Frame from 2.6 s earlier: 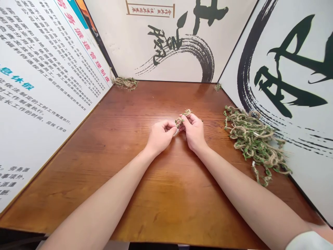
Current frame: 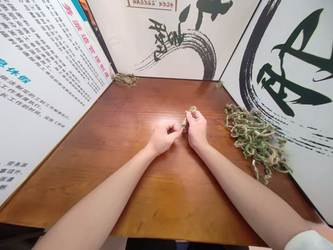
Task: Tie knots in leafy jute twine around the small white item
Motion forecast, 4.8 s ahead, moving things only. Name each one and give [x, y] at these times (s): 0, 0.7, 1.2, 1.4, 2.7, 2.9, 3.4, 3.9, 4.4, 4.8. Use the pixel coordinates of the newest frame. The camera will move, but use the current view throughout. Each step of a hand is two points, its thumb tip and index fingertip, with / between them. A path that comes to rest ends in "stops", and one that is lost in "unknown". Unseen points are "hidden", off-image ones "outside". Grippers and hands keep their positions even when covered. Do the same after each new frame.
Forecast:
leafy jute twine strand: [185, 123] [186, 124] [181, 115] [182, 116] [175, 119] [174, 120] [174, 121] [173, 123] [173, 125] [174, 126]
left hand: [180, 134]/[174, 137] [182, 139]/[178, 142] [167, 126]/[166, 127] [168, 125]/[167, 111] [173, 123]/[173, 122] [174, 125]/[169, 123] [176, 122]/[173, 122] [171, 123]/[168, 121] [172, 123]/[168, 121] [176, 124]/[171, 122]
right hand: [187, 112]/[187, 114] [187, 112]/[190, 116] [184, 112]/[187, 116] [179, 115]/[182, 117] [174, 123]/[171, 119] [173, 124]/[173, 114] [176, 123]/[173, 115] [170, 126]/[167, 121] [170, 123]/[174, 125] [173, 124]/[176, 123]

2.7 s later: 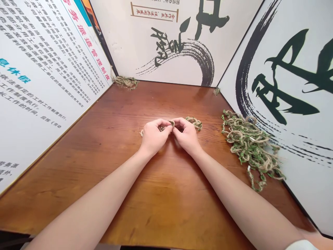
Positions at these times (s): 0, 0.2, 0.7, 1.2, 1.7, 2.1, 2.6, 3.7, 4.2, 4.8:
leafy jute twine strand: [173, 124] [172, 124] [172, 126] [171, 127] [171, 129] [172, 130] [171, 131] [172, 128] [172, 128] [173, 130]
left hand: [171, 127]/[171, 126] [172, 129]/[167, 127] [173, 126]/[170, 126] [169, 127]/[166, 125] [170, 127]/[166, 125] [174, 128]/[169, 126] [173, 128]/[166, 129] [172, 129]/[164, 128] stops
right hand: [171, 127]/[169, 123] [171, 128]/[172, 118] [174, 127]/[171, 119] [168, 130]/[165, 125] [168, 127]/[172, 129] [171, 129]/[174, 127] [170, 129]/[171, 125] [173, 126]/[175, 126] [175, 125]/[178, 123] [178, 122]/[177, 119]

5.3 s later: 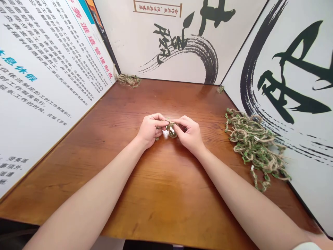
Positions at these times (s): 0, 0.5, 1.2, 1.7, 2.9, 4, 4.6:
leafy jute twine strand: [172, 129] [175, 128] [172, 127] [171, 131] [168, 130] [176, 129] [176, 122]
right hand: [173, 125]/[168, 123] [183, 122]/[178, 112] [190, 116]/[187, 117] [178, 126]/[170, 115] [174, 126]/[167, 120] [198, 121]/[206, 105] [189, 119]/[186, 114]

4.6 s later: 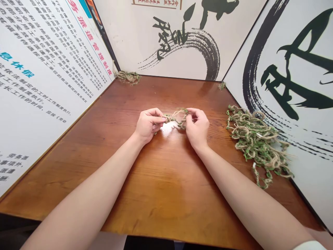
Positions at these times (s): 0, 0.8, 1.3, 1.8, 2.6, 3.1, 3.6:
leafy jute twine strand: [176, 119] [181, 118] [184, 116] [185, 116] [186, 118] stops
left hand: [167, 121]/[161, 120] [176, 121]/[170, 125] [178, 122]/[173, 128] [177, 124]/[173, 130] [179, 128]/[172, 134] [179, 131]/[174, 135] [180, 131]/[174, 135]
right hand: [190, 116]/[187, 111] [177, 114]/[179, 116] [181, 110]/[184, 114] [184, 109]/[188, 114] [190, 111]/[191, 113] [191, 110]/[193, 113] [193, 111]/[194, 114]

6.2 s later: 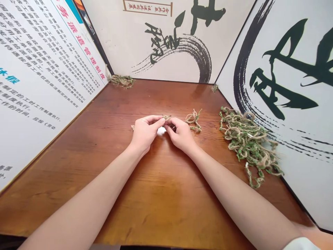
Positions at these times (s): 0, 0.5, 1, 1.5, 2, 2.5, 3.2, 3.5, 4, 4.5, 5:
leafy jute twine strand: [168, 119] [168, 120] [166, 123] [167, 125] [165, 126] [167, 127] [166, 128] [167, 128] [167, 129] [166, 129] [167, 131]
left hand: [166, 120]/[163, 120] [169, 122]/[165, 122] [165, 124]/[159, 124] [169, 126]/[162, 125] [167, 126]/[162, 124] [168, 127]/[163, 124] [168, 127]/[165, 126] [167, 128]/[164, 127] [167, 128]/[164, 126] [165, 128]/[162, 126] [164, 127]/[162, 126]
right hand: [166, 126]/[164, 128] [169, 121]/[166, 121] [162, 128]/[163, 124] [164, 125]/[170, 127] [164, 127]/[166, 121] [165, 128]/[166, 121] [165, 128]/[165, 128] [167, 128]/[165, 126] [168, 129]/[165, 124] [169, 130]/[162, 124] [174, 129]/[165, 121]

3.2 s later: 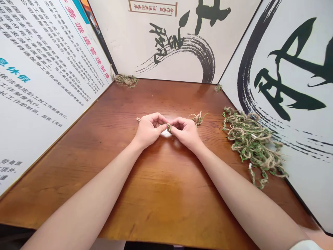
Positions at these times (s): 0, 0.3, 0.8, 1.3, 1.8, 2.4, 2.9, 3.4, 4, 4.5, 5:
leafy jute twine strand: [170, 127] [171, 127] [171, 128] [169, 128] [170, 130] [173, 127] [171, 126] [176, 123] [168, 129] [176, 127] [180, 116]
left hand: [171, 126]/[168, 125] [171, 127]/[168, 126] [171, 127]/[167, 125] [169, 126]/[165, 125] [167, 126]/[165, 125] [166, 125]/[164, 124] [166, 125]/[163, 124] [163, 122]/[161, 122] [166, 125]/[165, 124] [165, 124]/[163, 123] [154, 117]/[153, 116]
right hand: [168, 127]/[168, 127] [171, 127]/[168, 125] [171, 128]/[168, 123] [172, 129]/[165, 123] [177, 128]/[168, 120] [184, 126]/[173, 116] [173, 125]/[168, 124] [193, 116]/[190, 115] [171, 126]/[165, 126] [195, 118]/[193, 114] [200, 121]/[212, 109]

